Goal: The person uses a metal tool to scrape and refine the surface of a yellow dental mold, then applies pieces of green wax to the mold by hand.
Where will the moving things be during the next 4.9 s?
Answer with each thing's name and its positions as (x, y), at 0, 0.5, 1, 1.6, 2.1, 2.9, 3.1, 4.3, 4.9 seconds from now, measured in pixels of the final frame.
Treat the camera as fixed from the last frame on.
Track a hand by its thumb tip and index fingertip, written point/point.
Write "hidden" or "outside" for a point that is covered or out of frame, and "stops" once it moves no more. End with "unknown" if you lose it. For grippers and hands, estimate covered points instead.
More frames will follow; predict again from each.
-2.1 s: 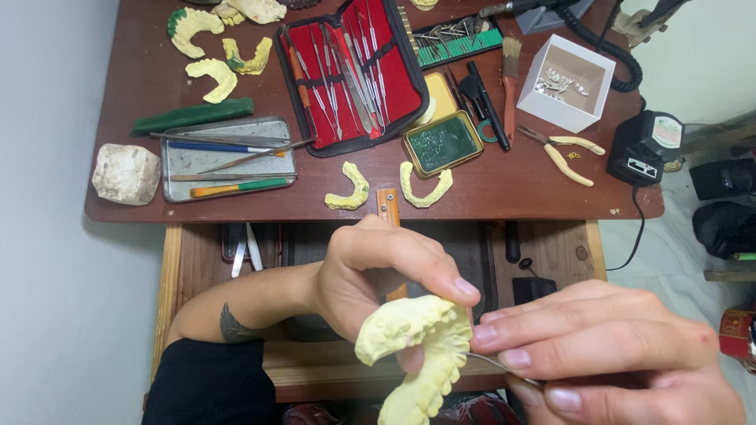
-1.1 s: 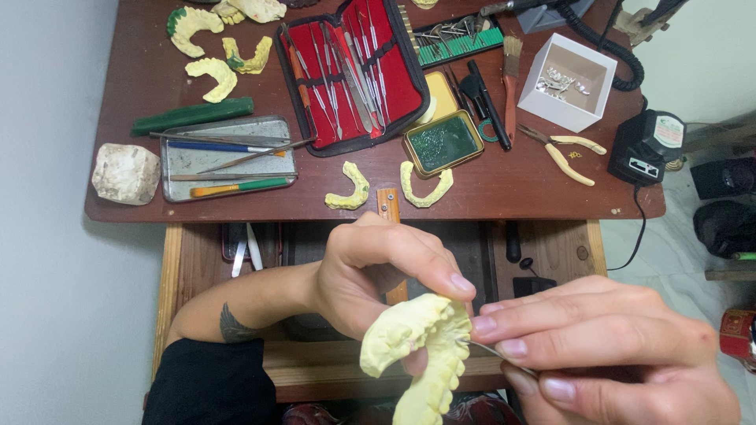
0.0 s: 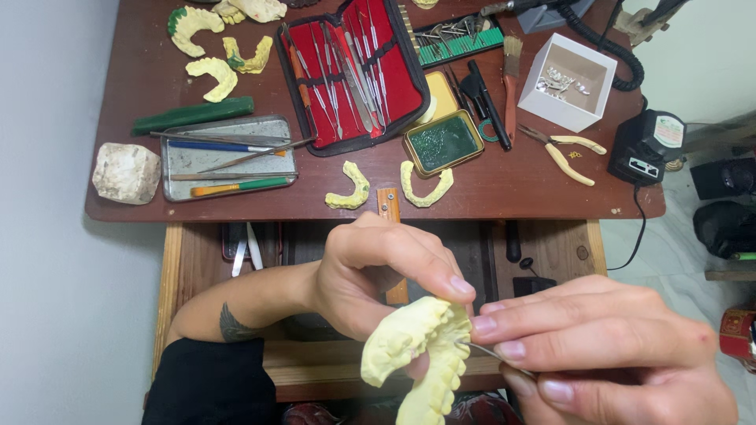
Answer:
left hand: (424, 378)/(460, 288) (422, 377)/(457, 291) (429, 345)/(457, 295) (425, 369)/(461, 296) (421, 368)/(464, 293) (424, 365)/(464, 293) (424, 364)/(464, 293) (428, 359)/(459, 288) (431, 366)/(452, 303)
right hand: (499, 387)/(546, 395) (500, 398)/(533, 389) (543, 400)/(508, 363) (544, 403)/(509, 365) (540, 405)/(507, 368) (535, 403)/(506, 365) (534, 401)/(503, 362) (500, 381)/(526, 369) (497, 374)/(526, 360)

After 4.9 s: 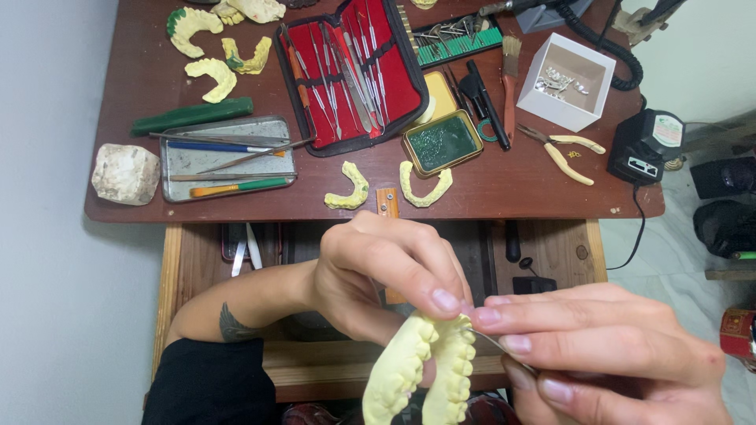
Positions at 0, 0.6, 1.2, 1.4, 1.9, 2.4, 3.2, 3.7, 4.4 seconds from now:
yellow dental mold with blue lettering: (431, 342) (432, 342) (432, 342) (431, 345) (433, 359) (461, 297) (464, 286) (459, 274) (461, 277)
thin metal scraping tool: (529, 369) (527, 366) (550, 373) (554, 379) (562, 378) (591, 317) (586, 313) (602, 312) (615, 333)
left hand: (429, 367)/(449, 304) (429, 368)/(447, 302) (427, 372)/(451, 302) (424, 366)/(447, 308) (427, 390)/(444, 328) (416, 308)/(412, 308) (423, 275)/(439, 270) (423, 278)/(435, 250) (437, 277)/(443, 268)
right hand: (495, 374)/(523, 360) (484, 354)/(535, 392) (522, 382)/(581, 392) (517, 383)/(587, 399) (512, 377)/(591, 393) (483, 373)/(572, 312) (509, 270)/(558, 289) (490, 273)/(569, 292) (605, 348)/(657, 340)

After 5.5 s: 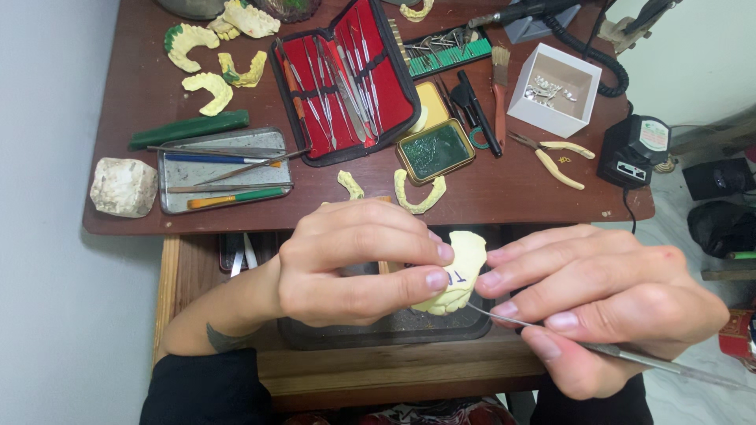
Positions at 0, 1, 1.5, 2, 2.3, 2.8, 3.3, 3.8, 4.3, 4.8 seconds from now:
right hand: (533, 327)/(557, 325) (531, 322)/(553, 320) (527, 324)/(552, 322) (514, 327)/(546, 330) (526, 331)/(554, 326) (510, 329)/(546, 326) (523, 330)/(557, 330) (511, 337)/(540, 333) (530, 322)/(558, 321) (529, 322)/(554, 316)

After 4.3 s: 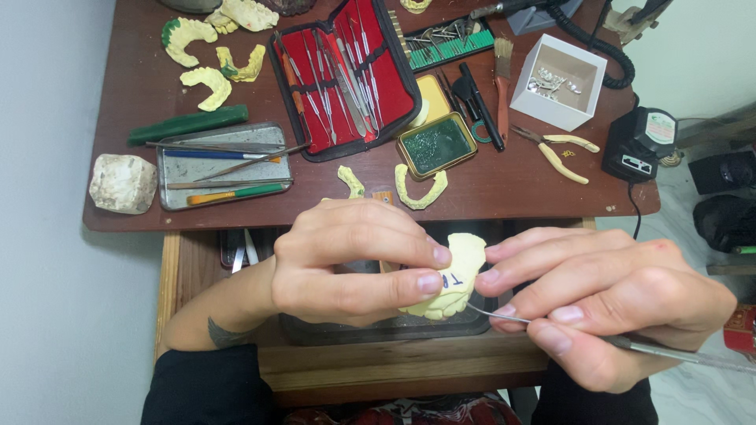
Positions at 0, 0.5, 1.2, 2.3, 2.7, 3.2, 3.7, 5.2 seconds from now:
yellow dental mold with blue lettering: (452, 282) (451, 281) (448, 296) (446, 311) stops
thin metal scraping tool: (614, 340) (612, 335) (647, 350) (596, 374) (592, 372) (594, 373) (594, 375) (604, 372)
left hand: (425, 282)/(435, 280) (419, 281)/(433, 280) (407, 283)/(417, 281) (418, 299)/(429, 293) (419, 300)/(428, 293) (420, 298)/(430, 296) (421, 300)/(433, 294) (425, 314)/(431, 279)
right hand: (532, 321)/(560, 320) (531, 320)/(557, 315) (584, 343)/(615, 333) (517, 352)/(566, 358) (512, 352)/(559, 354) (518, 347)/(561, 352) (520, 348)/(562, 351) (524, 346)/(567, 351)

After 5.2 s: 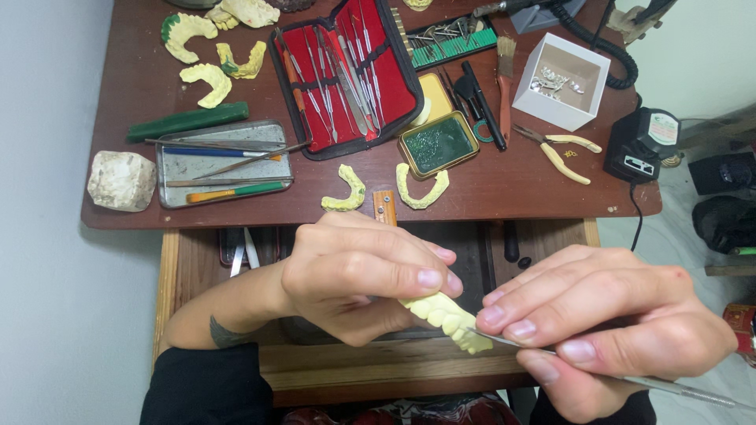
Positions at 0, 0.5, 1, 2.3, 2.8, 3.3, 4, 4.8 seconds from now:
yellow dental mold with blue lettering: (445, 315) (445, 315) (445, 311) (476, 276) (466, 272) (428, 292) (431, 300) (431, 300)
thin metal scraping tool: (608, 374) (610, 374) (603, 372) (578, 382) (573, 379) (560, 369) (541, 366) (542, 361)
left hand: (428, 315)/(434, 280) (423, 318)/(434, 280) (418, 317)/(432, 279) (443, 328)/(439, 280) (450, 305)/(429, 308) (434, 301)/(385, 271) (399, 301)/(414, 286) (405, 320)/(416, 292)
right hand: (527, 348)/(571, 353) (525, 350)/(568, 354) (525, 350)/(570, 351) (525, 361)/(575, 369) (528, 362)/(576, 380) (514, 361)/(559, 369) (492, 351)/(548, 368) (499, 358)/(554, 366)

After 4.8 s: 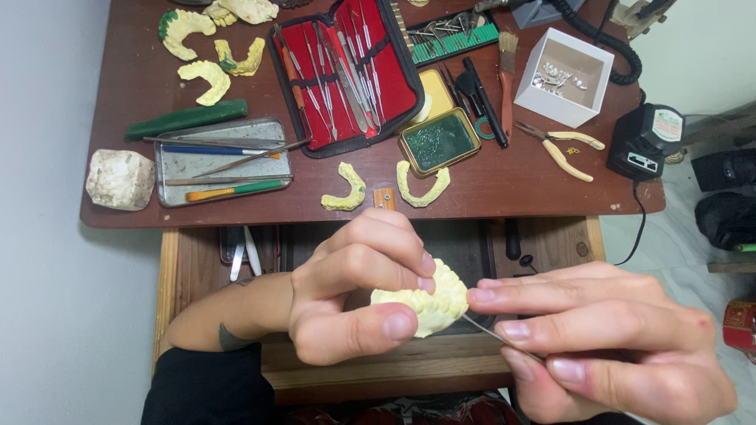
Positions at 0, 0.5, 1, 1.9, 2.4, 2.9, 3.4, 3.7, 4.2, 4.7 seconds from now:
yellow dental mold with blue lettering: (431, 301) (432, 302) (433, 299) (433, 302) (437, 299) (451, 288) (452, 293) (454, 298) stops
thin metal scraping tool: (543, 362) (540, 369) (537, 361) (540, 368) (582, 371) (592, 371) (581, 370) (570, 368) stops
left hand: (405, 320)/(416, 292) (409, 324)/(412, 313) (409, 322)/(415, 296) (412, 324)/(412, 318) (430, 303)/(408, 292) (472, 310)/(444, 237) (464, 303)/(445, 253) (460, 304)/(445, 260) (454, 305)/(442, 267) (454, 305)/(444, 267)
right hand: (500, 359)/(557, 368) (491, 361)/(546, 378) (491, 347)/(525, 367) (500, 364)/(544, 375) (526, 355)/(578, 365) (535, 355)/(583, 363) (521, 359)/(564, 363) (527, 358)/(570, 366) (516, 362)/(566, 369) (529, 366)/(574, 368)

